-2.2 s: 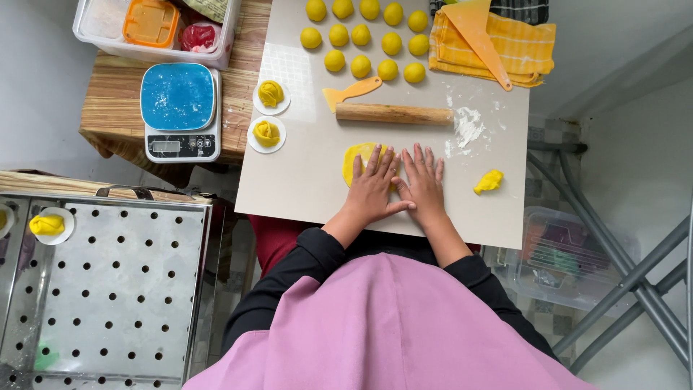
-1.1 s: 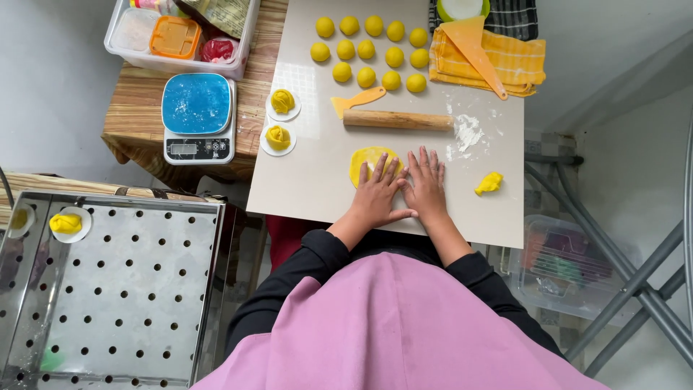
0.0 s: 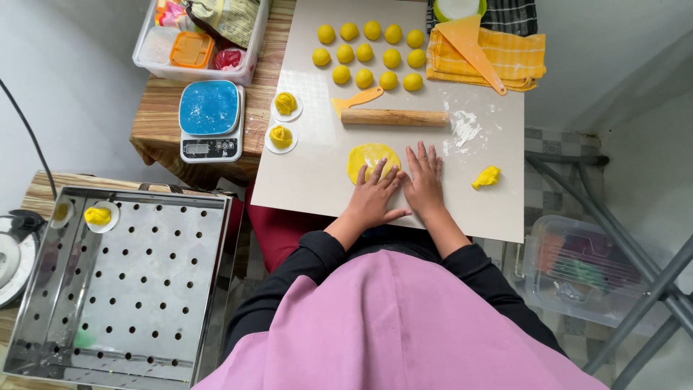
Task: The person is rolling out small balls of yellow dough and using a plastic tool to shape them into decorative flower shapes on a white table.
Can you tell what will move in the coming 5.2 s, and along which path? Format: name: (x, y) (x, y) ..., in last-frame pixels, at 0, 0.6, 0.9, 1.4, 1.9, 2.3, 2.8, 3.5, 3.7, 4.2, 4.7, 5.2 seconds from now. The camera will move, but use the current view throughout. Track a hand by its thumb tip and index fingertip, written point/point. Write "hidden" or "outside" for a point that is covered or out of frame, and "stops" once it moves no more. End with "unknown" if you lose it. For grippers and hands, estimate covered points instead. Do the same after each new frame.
left hand: (410, 213)/(403, 175) (408, 223)/(400, 175) (406, 228)/(398, 179) (405, 222)/(397, 181) (404, 220)/(397, 181) (404, 219)/(397, 179) (404, 219)/(398, 180) (404, 207)/(401, 167) (405, 206)/(402, 167) (408, 204)/(401, 167) (404, 200)/(400, 168) (366, 170)/(354, 144)
right hand: (396, 173)/(407, 148) (395, 176)/(406, 151) (391, 179)/(403, 153) (390, 177)/(400, 155) (389, 177)/(400, 155) (389, 177)/(400, 154) (390, 179)/(400, 156) (392, 178)/(400, 153) (393, 179)/(402, 155) (426, 154)/(452, 128) (426, 135)/(456, 119) (366, 208)/(377, 167)

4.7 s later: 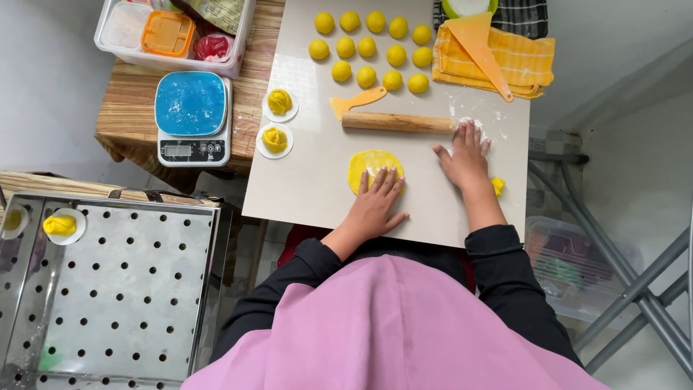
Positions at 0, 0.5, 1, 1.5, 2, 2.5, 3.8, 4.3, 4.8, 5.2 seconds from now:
left hand: (408, 214)/(403, 179) (368, 179)/(355, 151) (353, 172)/(349, 148) (344, 174)/(346, 147) stops
right hand: (432, 144)/(461, 126) (367, 220)/(379, 175) (349, 205)/(351, 164) (342, 217)/(347, 175) (340, 221)/(343, 177) (352, 215)/(346, 172) (346, 205)/(348, 165) (348, 214)/(346, 174) (347, 219)/(345, 179) (345, 226)/(342, 182)

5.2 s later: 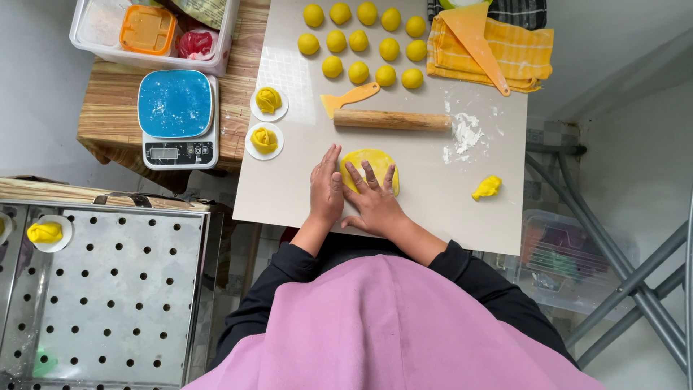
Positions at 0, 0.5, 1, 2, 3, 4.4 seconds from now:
left hand: (336, 175)/(339, 147) (334, 175)/(340, 146) (342, 171)/(340, 146) (375, 211)/(366, 172) (378, 222)/(378, 184) (350, 167)/(344, 144)
right hand: (337, 227)/(333, 182) (340, 229)/(336, 182) (345, 219)/(353, 173) (357, 224)/(371, 174) (373, 182)/(387, 148) (376, 174)/(387, 150)

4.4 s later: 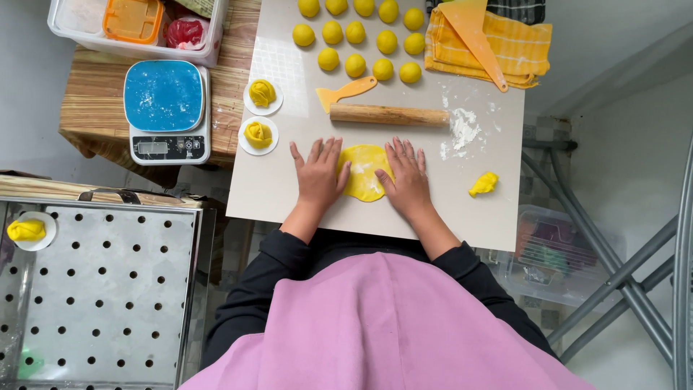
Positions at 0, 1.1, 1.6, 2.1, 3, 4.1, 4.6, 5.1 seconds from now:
flattened yellow dough disc: (364, 172) (366, 172) (366, 174) (366, 175) (366, 157) stops
left hand: (348, 163)/(342, 140) (357, 152)/(353, 136) (354, 150)/(354, 149) (359, 159)/(355, 147) (354, 154)/(341, 127) (362, 170)/(334, 142) (360, 178)/(334, 148) (362, 183)/(337, 150)
right hand: (375, 170)/(385, 146) (375, 152)/(379, 150) (373, 157)/(383, 135) (378, 168)/(385, 166) (386, 149)/(395, 125) (366, 178)/(392, 143) (369, 179)/(394, 145) (372, 181)/(391, 149)

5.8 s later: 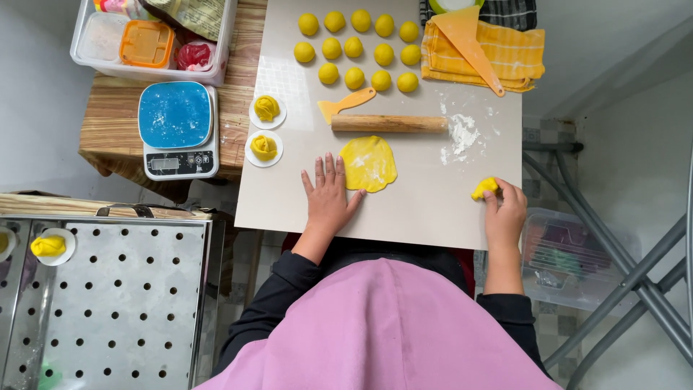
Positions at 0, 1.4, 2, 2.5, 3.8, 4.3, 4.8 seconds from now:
small pinch of yellow dough: hidden hidden (497, 203) (495, 216) hidden (445, 132) (453, 129)
right hand: (487, 190)/(498, 180) (499, 193)/(500, 185) (498, 207)/(496, 192) (496, 225)/(493, 202) (452, 144)/(453, 136) (434, 142)/(441, 133) (441, 141)/(448, 130)

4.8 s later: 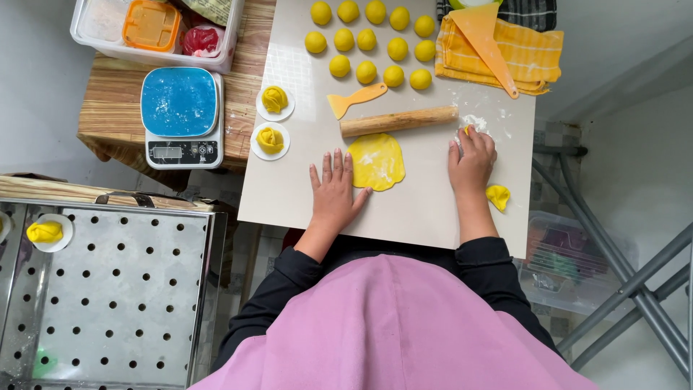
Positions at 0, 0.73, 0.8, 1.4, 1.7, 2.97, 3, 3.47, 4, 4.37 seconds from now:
right hand: (453, 142)/(461, 130) (467, 141)/(464, 138) (468, 140)/(464, 137) (457, 139)/(471, 124) (457, 140)/(473, 123) (463, 139)/(468, 130) stops

